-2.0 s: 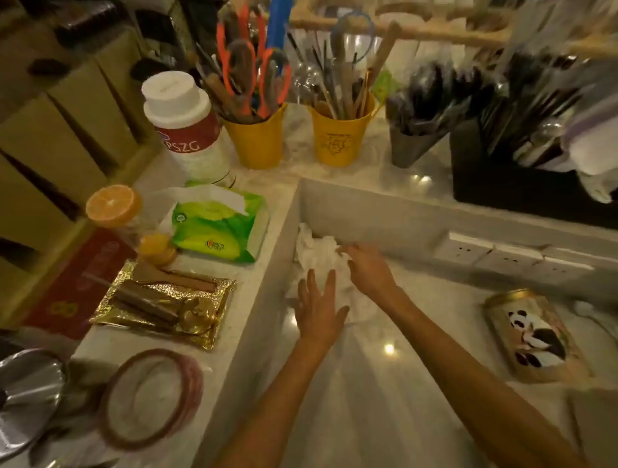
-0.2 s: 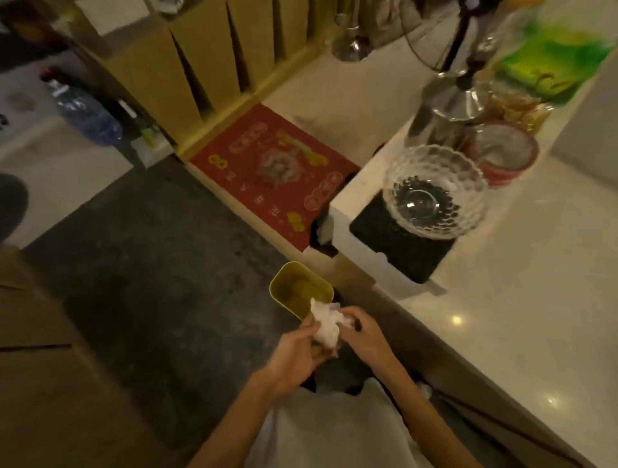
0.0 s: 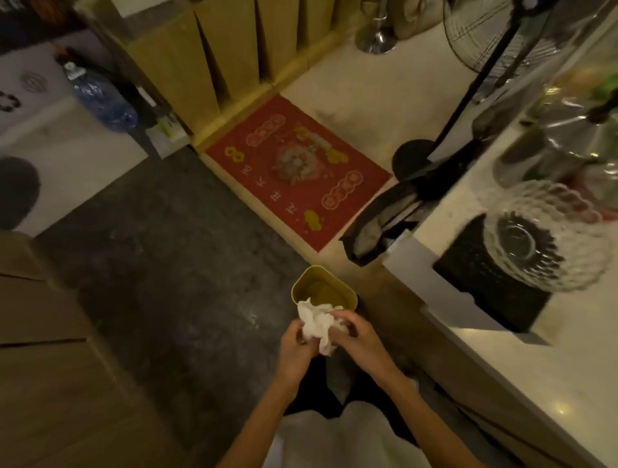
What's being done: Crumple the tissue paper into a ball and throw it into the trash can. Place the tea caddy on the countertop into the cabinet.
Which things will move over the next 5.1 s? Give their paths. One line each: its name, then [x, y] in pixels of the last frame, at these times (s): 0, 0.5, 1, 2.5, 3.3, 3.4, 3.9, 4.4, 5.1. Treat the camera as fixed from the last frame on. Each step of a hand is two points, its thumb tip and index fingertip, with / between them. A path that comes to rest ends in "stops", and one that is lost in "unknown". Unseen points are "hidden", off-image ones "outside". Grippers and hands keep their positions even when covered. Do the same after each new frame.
white tissue paper: [320, 323] [324, 303] [327, 301] [327, 301] [327, 301] [327, 301] [327, 301] [327, 301] hidden
left hand: [324, 337]/[321, 323] [309, 304]/[312, 290] [305, 305]/[307, 305] outside outside outside outside outside unknown
right hand: [327, 332]/[325, 316] [322, 299]/[321, 294] [333, 310]/[334, 314] outside outside outside outside outside unknown

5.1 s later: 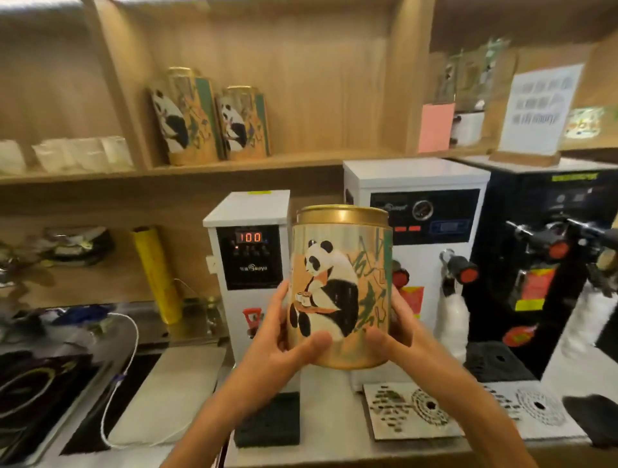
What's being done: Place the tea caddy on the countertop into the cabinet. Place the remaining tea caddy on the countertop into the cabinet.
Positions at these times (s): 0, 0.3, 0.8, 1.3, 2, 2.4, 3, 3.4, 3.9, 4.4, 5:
gold panda tea caddy: [341, 287] [310, 156] [279, 115] [287, 129] [289, 128] [287, 127] [285, 126] stops
left hand: [328, 343]/[297, 274] [301, 204]/[278, 155] [280, 141]/[268, 124] [287, 149]/[279, 143] [289, 149]/[277, 145] [287, 149]/[278, 145] [288, 153]/[279, 147] [284, 154]/[277, 150] [333, 190]/[347, 175] unknown
right hand: [369, 335]/[376, 269] [325, 200]/[338, 145] [290, 143]/[295, 113] [297, 151]/[301, 133] [294, 152]/[311, 134] [295, 152]/[307, 133] [294, 153]/[306, 132] [300, 152]/[306, 155] [305, 175]/[316, 184] unknown

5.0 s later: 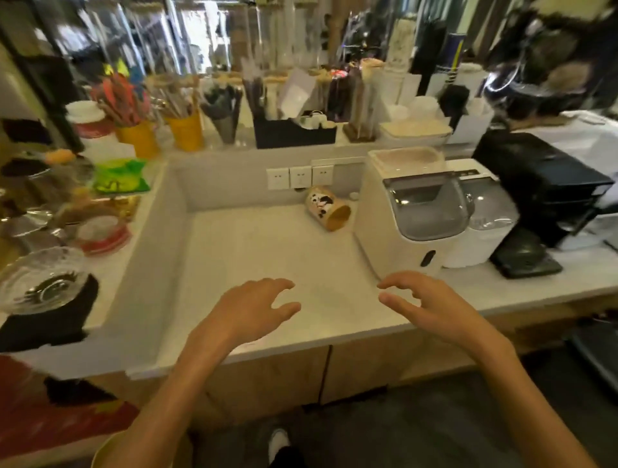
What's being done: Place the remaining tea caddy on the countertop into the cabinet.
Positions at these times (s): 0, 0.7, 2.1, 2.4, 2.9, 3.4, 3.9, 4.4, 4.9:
gold panda tea caddy: [327, 208] [327, 208] [204, 381] outside hidden hidden hidden hidden hidden
left hand: [301, 301]/[296, 280] [310, 237]/[301, 233] [221, 380]/[167, 402] outside unknown
right hand: [381, 295]/[374, 286] [348, 231]/[352, 231] [189, 357]/[183, 371] outside unknown

